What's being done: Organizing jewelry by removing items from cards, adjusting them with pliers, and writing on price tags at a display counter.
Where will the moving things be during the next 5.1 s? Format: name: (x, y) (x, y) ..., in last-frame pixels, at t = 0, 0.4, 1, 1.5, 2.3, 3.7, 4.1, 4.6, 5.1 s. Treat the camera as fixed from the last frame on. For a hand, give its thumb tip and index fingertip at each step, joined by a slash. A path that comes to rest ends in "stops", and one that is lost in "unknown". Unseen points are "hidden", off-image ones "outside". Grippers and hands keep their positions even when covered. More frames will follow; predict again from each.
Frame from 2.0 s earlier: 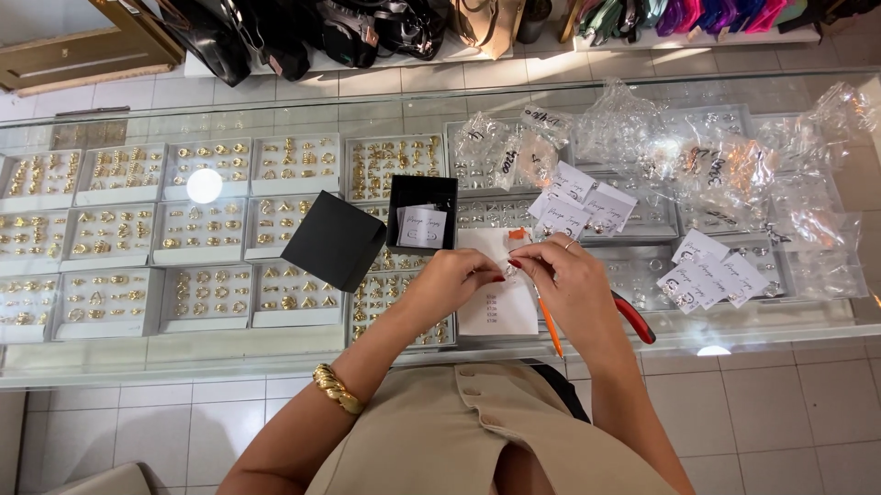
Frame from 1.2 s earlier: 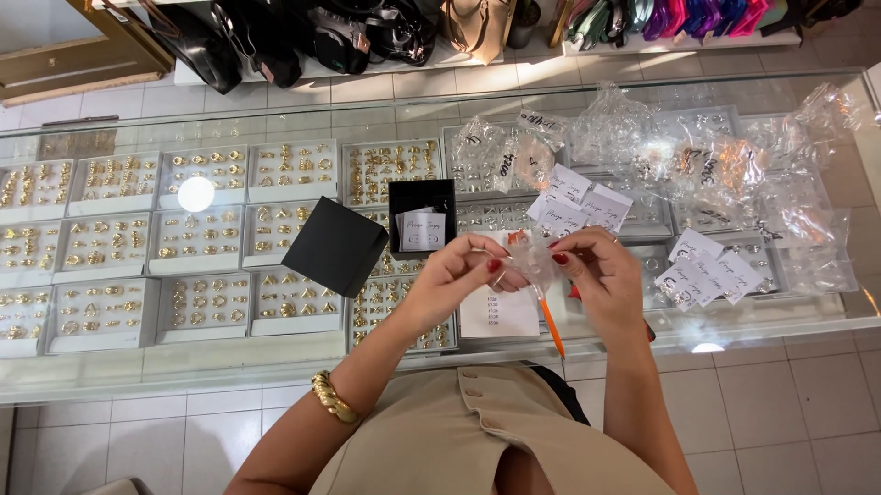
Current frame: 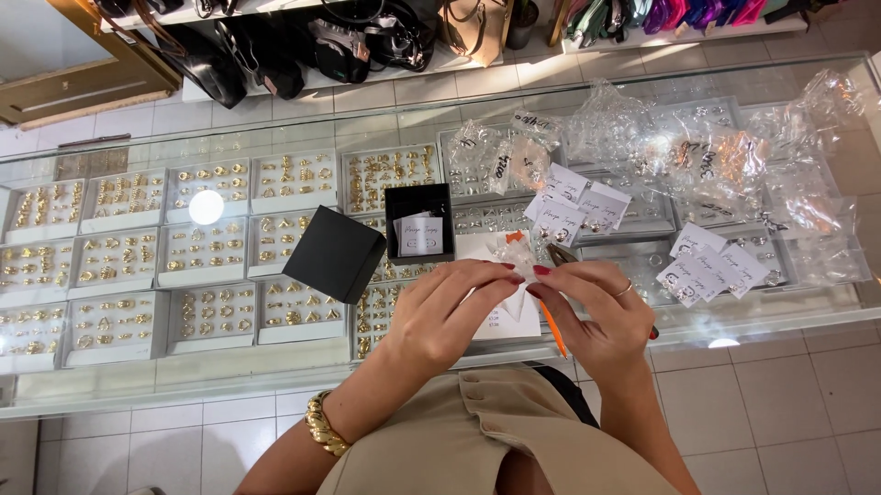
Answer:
small clear plastic bag of earrings: (520, 278) (518, 279) (512, 294) (531, 354) (523, 338) (550, 312) (526, 294) (527, 267) (516, 263)
left hand: (513, 274)/(518, 282) (519, 280)/(501, 273) (511, 285)/(489, 284) (517, 361)/(521, 345) (516, 351)/(514, 329) (522, 344)/(522, 325) (515, 317)/(503, 309) (506, 274)/(491, 279) (498, 266)/(499, 268)
right hand: (536, 279)/(542, 274) (543, 277)/(539, 272) (527, 292)/(518, 289) (531, 323)/(532, 332) (521, 309)/(516, 319) (559, 338)/(559, 334) (538, 280)/(543, 286) (546, 259)/(547, 261) (534, 250)/(534, 249)

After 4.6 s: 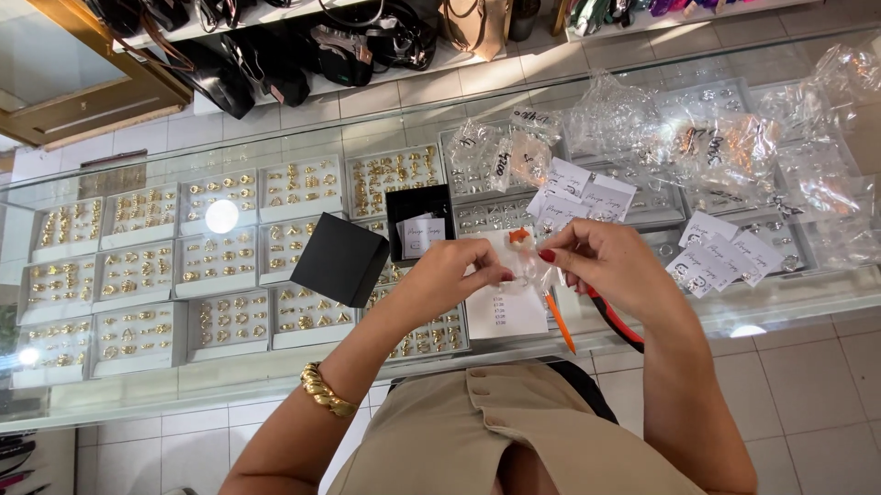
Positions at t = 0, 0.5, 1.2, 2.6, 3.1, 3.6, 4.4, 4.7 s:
small clear plastic bag of earrings: (529, 264) (520, 260) (517, 253) (537, 254) (546, 254) (557, 255) (555, 256) (548, 261)
left hand: (507, 272)/(493, 277) (503, 264)/(504, 265) (496, 260)/(501, 250) (551, 330)/(543, 279) (550, 300)/(559, 275) (514, 250)/(511, 234) (508, 255)/(517, 228) (505, 263)/(482, 216)
right hand: (547, 255)/(548, 258) (535, 247)/(535, 245) (533, 240)/(535, 237) (558, 266)/(573, 269) (552, 289)/(566, 241) (560, 251)/(574, 233) (568, 252)/(573, 237) (555, 260)/(556, 251)

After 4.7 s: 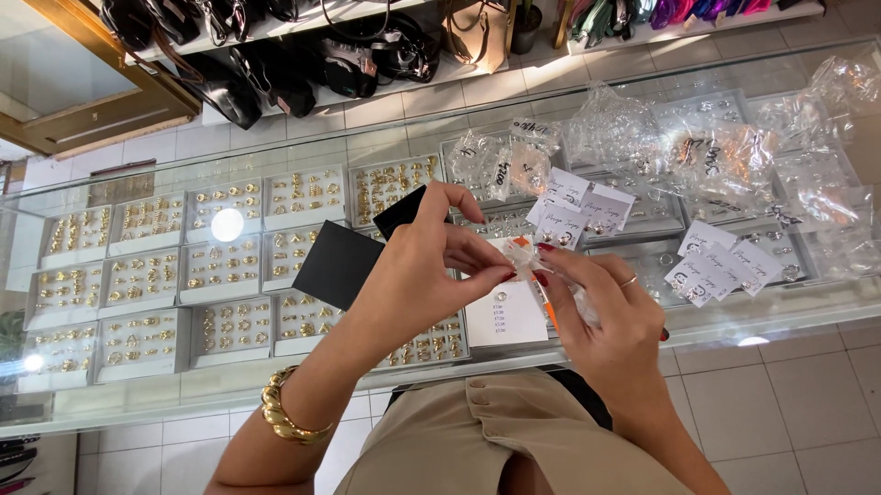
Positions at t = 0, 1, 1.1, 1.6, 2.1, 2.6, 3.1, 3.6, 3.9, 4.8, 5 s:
small clear plastic bag of earrings: (542, 268) (511, 291) (511, 292) (512, 282) (520, 258) (515, 256) (498, 261) (503, 242) (504, 241) (504, 235) (513, 251)
left hand: (501, 270)/(478, 224) (505, 292)/(480, 244) (504, 295)/(480, 247) (491, 260)/(462, 249) (501, 275)/(499, 280) (511, 281)/(496, 261) (486, 251)/(494, 249) (460, 245)/(475, 232) (501, 262)/(474, 221) (496, 264)/(512, 256) (489, 249)/(466, 230)
right hand: (550, 267)/(551, 259) (531, 274)/(522, 276) (532, 276)/(524, 279) (548, 270)/(535, 274) (553, 243)/(549, 245) (533, 242)/(529, 241) (523, 237)/(514, 235) (536, 218)/(533, 216) (529, 246)/(530, 242) (529, 262)/(529, 208) (544, 250)/(525, 222)

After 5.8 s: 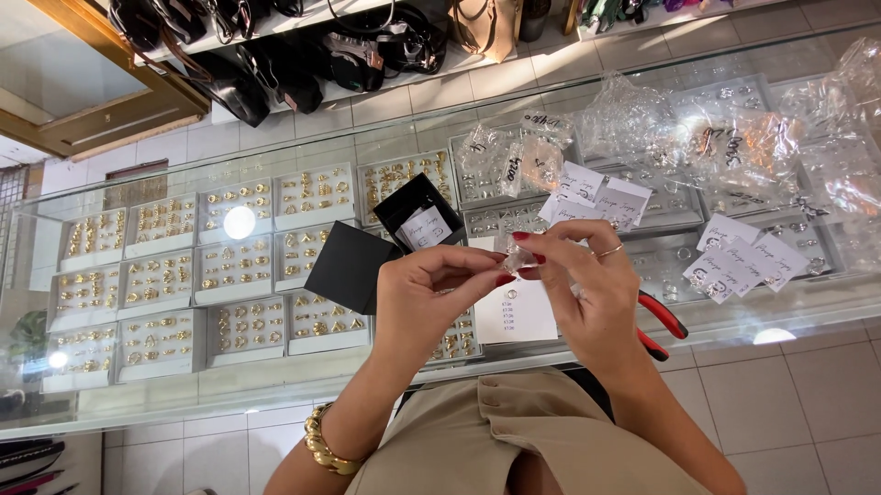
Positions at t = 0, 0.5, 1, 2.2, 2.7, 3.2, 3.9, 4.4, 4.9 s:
small clear plastic bag of earrings: (522, 256) (505, 263) (508, 279) (504, 254) (496, 260) (494, 258) (504, 248) (501, 251) (519, 236)
left hand: (506, 277)/(495, 262) (479, 269)/(459, 243) (495, 278)/(448, 246) (481, 247)/(478, 279) (481, 261)/(481, 260) (468, 269)/(470, 240) (461, 278)/(462, 244) (497, 263)/(486, 240) (513, 268)/(517, 271)
right hand: (544, 248)/(527, 232) (529, 260)/(501, 251) (530, 271)/(521, 278) (526, 231)/(521, 235) (498, 237)/(503, 239) (504, 226)/(505, 225) (526, 229)/(519, 225) (516, 236)/(511, 226) (502, 245)/(514, 219)

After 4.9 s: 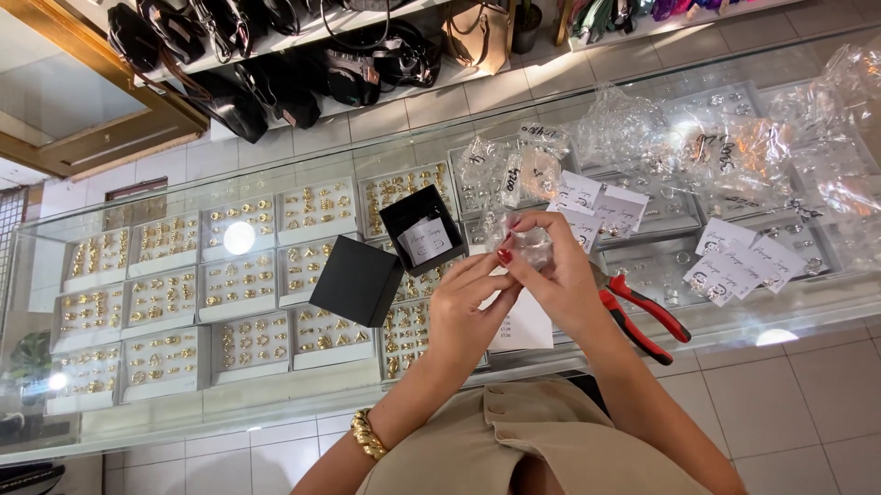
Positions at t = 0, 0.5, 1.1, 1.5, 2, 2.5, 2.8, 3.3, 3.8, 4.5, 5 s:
small clear plastic bag of earrings: (523, 243) (512, 249) (517, 260) (524, 262) (517, 266) (513, 300) (520, 311) (508, 290) (511, 269) (497, 268) (518, 251)
left hand: (517, 275)/(522, 278) (470, 240)/(461, 220) (493, 259)/(473, 242) (483, 255)/(479, 244) (482, 260)/(494, 263) (501, 321)/(494, 300) (509, 323)/(494, 316) (504, 281)/(482, 279) (496, 280)/(482, 274) (481, 278)/(481, 267) (489, 275)/(487, 266)
right hand: (507, 253)/(517, 227) (505, 264)/(500, 228) (521, 262)/(507, 246) (516, 257)/(536, 237) (521, 259)/(523, 243) (516, 274)/(510, 269) (505, 277)/(501, 276) (496, 265)/(493, 261) (513, 243)/(511, 239) (505, 244)/(502, 243) (520, 229)/(521, 214)

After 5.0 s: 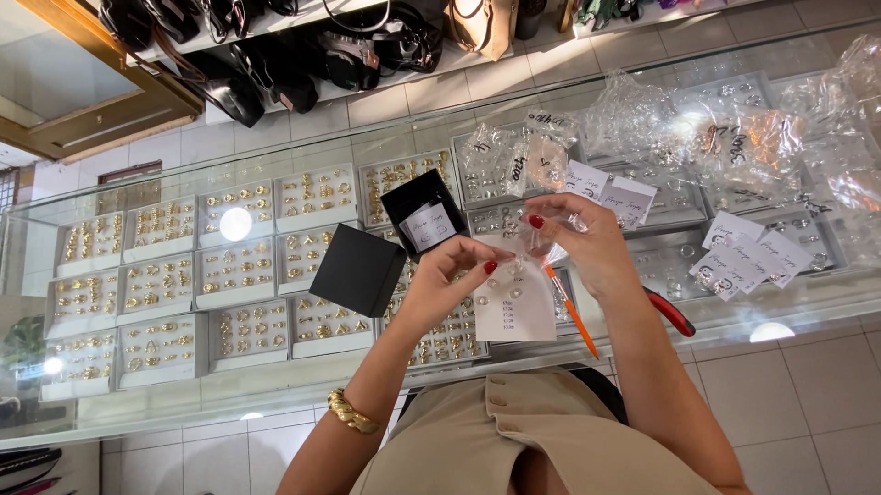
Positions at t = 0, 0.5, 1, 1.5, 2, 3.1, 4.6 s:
small clear plastic bag of earrings: (526, 241) (512, 244) (512, 247) (515, 254) (516, 266) (510, 262) (485, 274)
left hand: (496, 265)/(494, 256) (520, 252)/(476, 228) (495, 242)/(483, 223) (489, 240)/(487, 244) (503, 252)/(492, 254) (499, 273)/(458, 206) (470, 268)/(478, 249)
right hand: (528, 218)/(529, 203) (508, 256)/(511, 210) (519, 245)/(520, 222) (517, 235)/(511, 229) (512, 241)/(510, 236) (515, 243)/(513, 243) (494, 248)/(496, 250)

